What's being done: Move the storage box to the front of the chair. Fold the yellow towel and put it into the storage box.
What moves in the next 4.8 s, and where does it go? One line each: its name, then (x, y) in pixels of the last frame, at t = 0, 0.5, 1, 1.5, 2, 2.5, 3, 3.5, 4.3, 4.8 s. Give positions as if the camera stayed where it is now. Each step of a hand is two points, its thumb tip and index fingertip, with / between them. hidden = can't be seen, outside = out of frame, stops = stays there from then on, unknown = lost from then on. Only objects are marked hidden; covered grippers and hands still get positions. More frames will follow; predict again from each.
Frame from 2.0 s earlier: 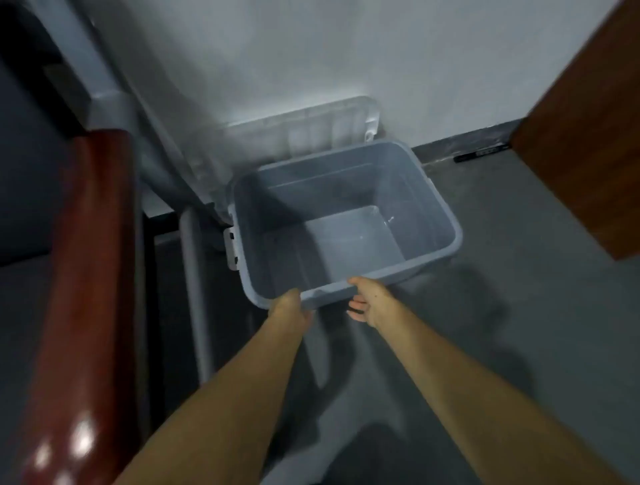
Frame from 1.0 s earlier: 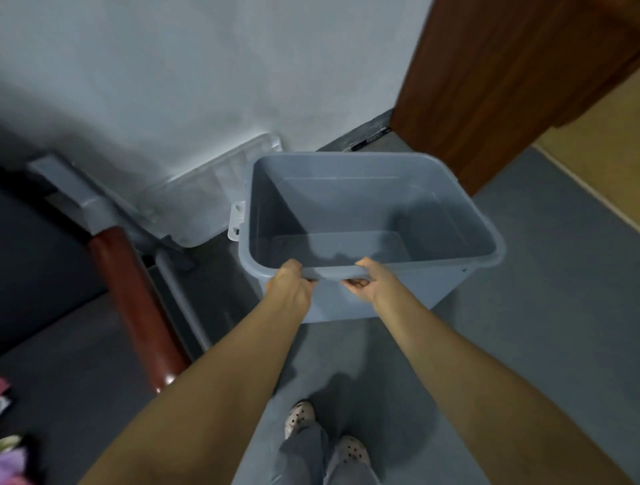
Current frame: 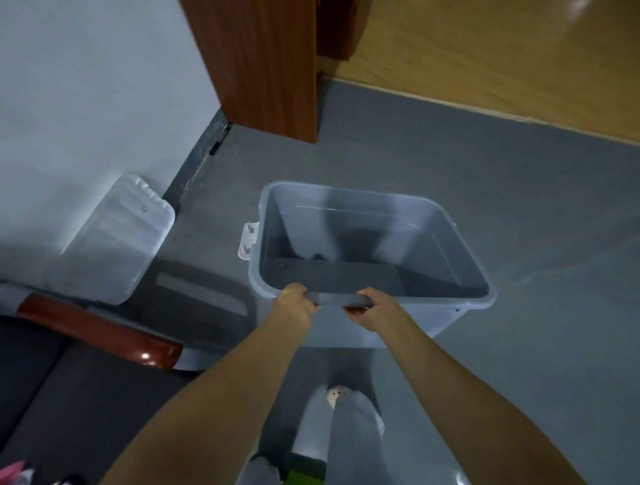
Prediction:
gray plastic storage box: (365, 260) (340, 318) (337, 344) (335, 355) (336, 355) (336, 377) (329, 386) (291, 422) hidden hidden
left hand: (307, 291)/(303, 286) (279, 351)/(278, 340) (281, 379)/(284, 375) (246, 391)/(244, 392) (293, 417)/(309, 405) (291, 439)/(309, 432) (284, 439)/(291, 430) (154, 440)/(159, 427) outside outside
right hand: (349, 295)/(353, 295) (319, 363)/(322, 364) (311, 389)/(313, 388) (309, 417)/(300, 422) (325, 418)/(333, 421) (332, 456)/(333, 453) (315, 447)/(321, 444) (195, 406)/(199, 410) outside outside

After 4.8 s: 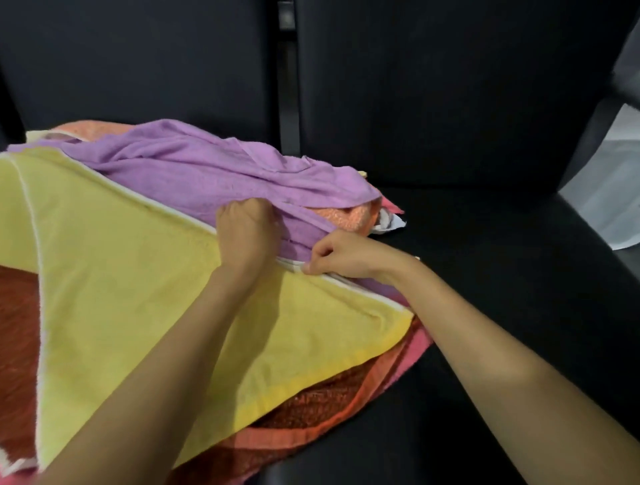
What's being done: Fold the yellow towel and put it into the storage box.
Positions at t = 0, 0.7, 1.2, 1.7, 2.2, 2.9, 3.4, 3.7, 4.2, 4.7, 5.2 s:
yellow towel with white trim: (170, 310) (153, 299) (164, 317) (221, 376) (308, 341) (324, 399) (399, 459) (375, 484) (465, 438) (477, 397) (504, 368)
left hand: (271, 218)/(269, 219) (239, 242)/(243, 225) (228, 257)/(227, 269) (474, 297)/(482, 322) (293, 326)/(259, 325) (284, 349)/(269, 346) (191, 302)/(220, 268) (283, 261)/(173, 390) (487, 321)/(446, 310) (468, 218)/(467, 228) (426, 240)/(491, 229)
right hand: (298, 269)/(324, 271) (315, 253)/(338, 280) (324, 314)/(353, 329) (476, 332)/(455, 339) (476, 317)/(463, 302) (398, 315)/(408, 367) outside outside outside (585, 254)/(612, 254) outside

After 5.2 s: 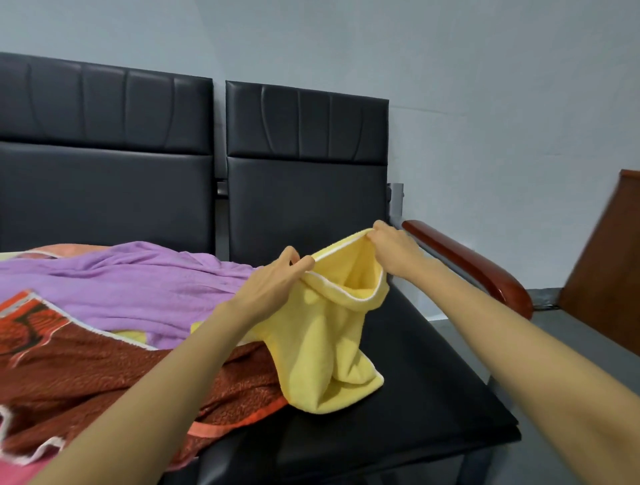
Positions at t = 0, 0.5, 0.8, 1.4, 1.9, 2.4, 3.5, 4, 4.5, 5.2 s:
yellow towel with white trim: (325, 325) (325, 327) (317, 319) (322, 316) (322, 316) (335, 284) (352, 275) (381, 269) (377, 374) (361, 357)
left hand: (287, 275)/(307, 269) (272, 290)/(276, 285) (238, 262)/(243, 264) (250, 243)/(264, 243) (244, 243)/(246, 253) (235, 202)/(244, 211) (245, 161)/(264, 166) (286, 218)/(297, 221) (295, 315)/(295, 310) (293, 312)/(283, 306)
right hand: (375, 246)/(371, 248) (422, 262)/(413, 246) (425, 302)/(425, 302) (421, 321)/(425, 318) (411, 298)/(421, 298) (429, 208)/(421, 193) (481, 171)/(470, 174) (497, 229)/(494, 228) (457, 351)/(466, 350) (439, 340)/(433, 316)

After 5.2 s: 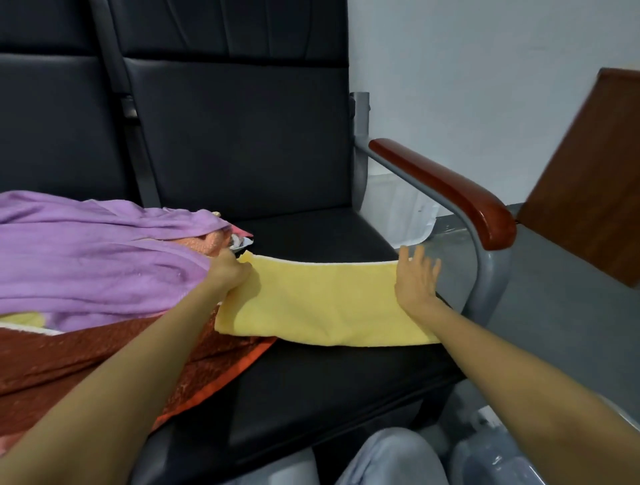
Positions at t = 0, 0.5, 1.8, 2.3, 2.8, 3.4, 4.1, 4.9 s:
gray plastic storage box: (530, 460) (530, 460) (530, 460) (530, 460) (530, 460) (530, 460) (530, 460) outside
yellow towel with white trim: (328, 302) (338, 305) (362, 326) (374, 335) (537, 391) outside outside outside
left hand: (244, 261)/(232, 256) (252, 258)/(240, 249) (350, 309)/(344, 287) (330, 320)/(301, 298) (480, 335)/(447, 310) outside/(481, 445) outside/(478, 447) outside
right hand: (413, 275)/(406, 249) (302, 296)/(302, 274) (403, 297)/(399, 298) (403, 286)/(405, 302) (543, 370)/(531, 344) outside outside outside

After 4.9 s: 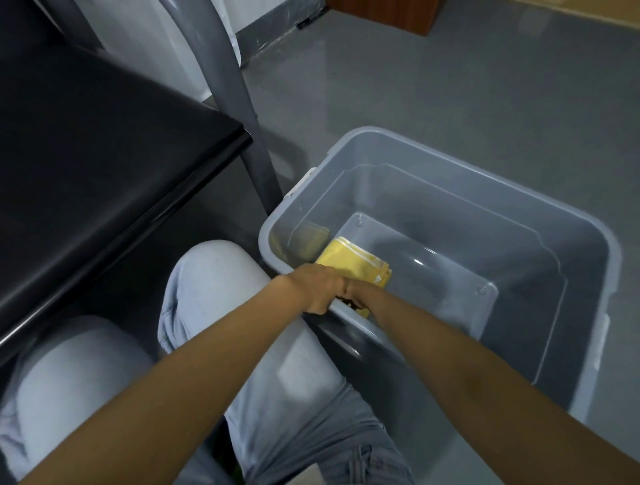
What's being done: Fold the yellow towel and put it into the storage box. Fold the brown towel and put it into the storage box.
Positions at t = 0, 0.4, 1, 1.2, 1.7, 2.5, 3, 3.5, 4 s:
gray plastic storage box: (435, 275) (421, 343) outside stops
left hand: (325, 296)/(336, 293) (296, 333)/(308, 323) (271, 266)/(280, 266) (153, 183)/(178, 184) outside outside outside outside outside
right hand: (328, 290)/(327, 297) (312, 328)/(314, 328) (300, 285)/(304, 293) (246, 203)/(252, 208) outside outside/(19, 45) outside (19, 161)/(29, 170) outside

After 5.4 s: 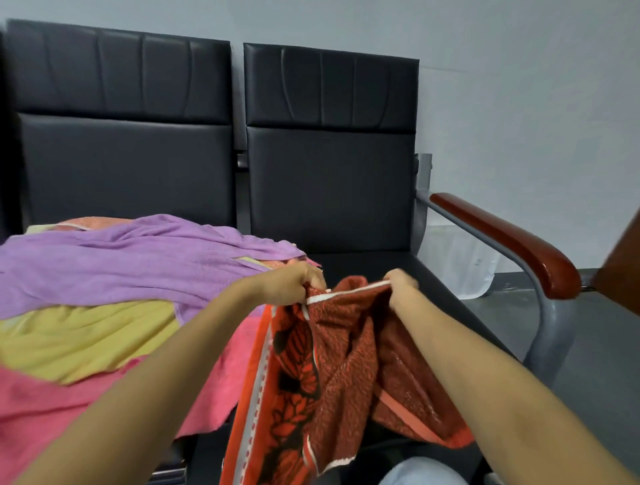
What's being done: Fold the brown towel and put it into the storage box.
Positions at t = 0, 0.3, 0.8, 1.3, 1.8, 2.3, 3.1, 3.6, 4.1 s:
brown towel with orange leaf border: (340, 375) (322, 303) (318, 336) (322, 330) (321, 339) (323, 341) (310, 290) (315, 223) (297, 251)
left hand: (295, 300)/(321, 313) (258, 252)/(272, 251) (266, 308)/(253, 308) (237, 341)/(216, 355) (255, 307)/(255, 314) (269, 302)/(268, 301) (213, 166)/(211, 174) (170, 86)/(175, 96) (186, 113)/(192, 124)
right hand: (379, 280)/(380, 283) (355, 186)/(359, 188) (349, 333)/(374, 343) (253, 344)/(264, 324) (276, 293)/(269, 296) (281, 303)/(277, 303) (412, 248)/(405, 262) (449, 108)/(452, 122) (439, 194)/(436, 208)

